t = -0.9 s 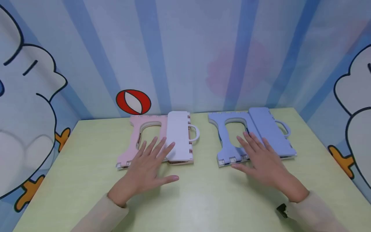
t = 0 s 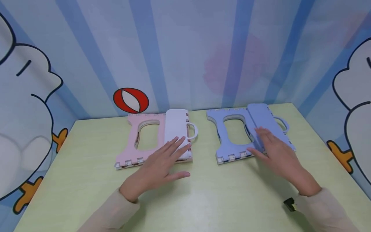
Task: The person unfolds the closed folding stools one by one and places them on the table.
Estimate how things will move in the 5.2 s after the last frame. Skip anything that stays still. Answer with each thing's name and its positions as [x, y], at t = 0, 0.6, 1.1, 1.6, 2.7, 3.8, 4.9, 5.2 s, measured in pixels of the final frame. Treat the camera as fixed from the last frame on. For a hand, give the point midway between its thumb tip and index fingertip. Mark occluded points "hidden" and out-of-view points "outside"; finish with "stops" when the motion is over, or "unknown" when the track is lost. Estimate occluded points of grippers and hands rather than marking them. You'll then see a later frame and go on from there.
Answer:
left hand: [190, 155] [204, 155] [209, 157] [218, 157] [221, 154] [230, 152] [232, 149] [233, 150]
right hand: [247, 137] [257, 133] [268, 129] [279, 127] [283, 121] [276, 119] stops

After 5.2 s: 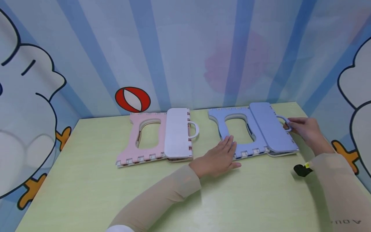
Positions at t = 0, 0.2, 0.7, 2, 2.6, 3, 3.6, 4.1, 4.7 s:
blue folding stool: [254, 130] [255, 130] [255, 130] [256, 129] [257, 127] [257, 126] [258, 123] [257, 121] [258, 119]
right hand: [280, 119] [280, 120] [280, 120] [281, 118] [283, 113] [283, 110] [284, 104] [286, 100] [286, 95]

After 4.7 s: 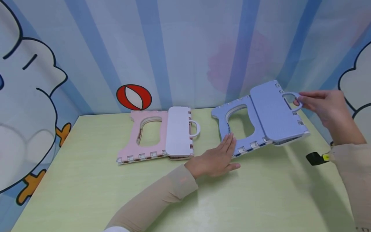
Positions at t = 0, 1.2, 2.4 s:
blue folding stool: [260, 119] [258, 114] [252, 111]
right hand: [288, 96] [282, 81] [269, 74]

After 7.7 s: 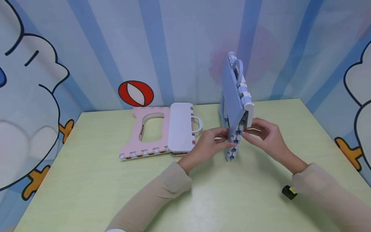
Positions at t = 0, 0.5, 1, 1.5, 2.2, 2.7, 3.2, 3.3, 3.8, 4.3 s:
blue folding stool: [236, 107] [236, 107] [235, 106] [237, 107] [239, 107] [241, 108] [243, 108] [243, 108] [245, 108] [248, 108]
right hand: [239, 128] [232, 135] [233, 135] [236, 134] [241, 134] [244, 135] [248, 135] [249, 135] [252, 136] [256, 136]

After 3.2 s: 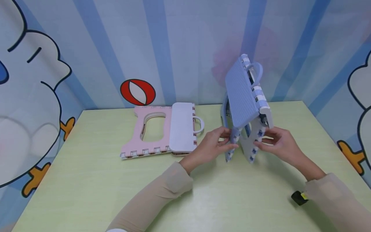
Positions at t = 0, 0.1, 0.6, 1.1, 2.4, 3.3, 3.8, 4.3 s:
blue folding stool: [245, 109] [246, 109] [248, 109] [250, 109] [253, 110] [256, 111] stops
right hand: [250, 136] [250, 136] [254, 138] [258, 137] [264, 137] [267, 136] [270, 135] [271, 134]

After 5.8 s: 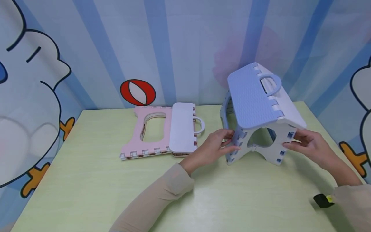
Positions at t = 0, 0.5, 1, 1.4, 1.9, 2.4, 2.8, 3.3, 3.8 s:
left hand: [233, 140] [233, 140] [233, 140] [233, 140] [234, 140] [226, 126] [222, 116] [225, 105] [243, 96]
right hand: [275, 135] [276, 135] [276, 135] [276, 137] [276, 136] [285, 133] [296, 121] [301, 105] [289, 93]

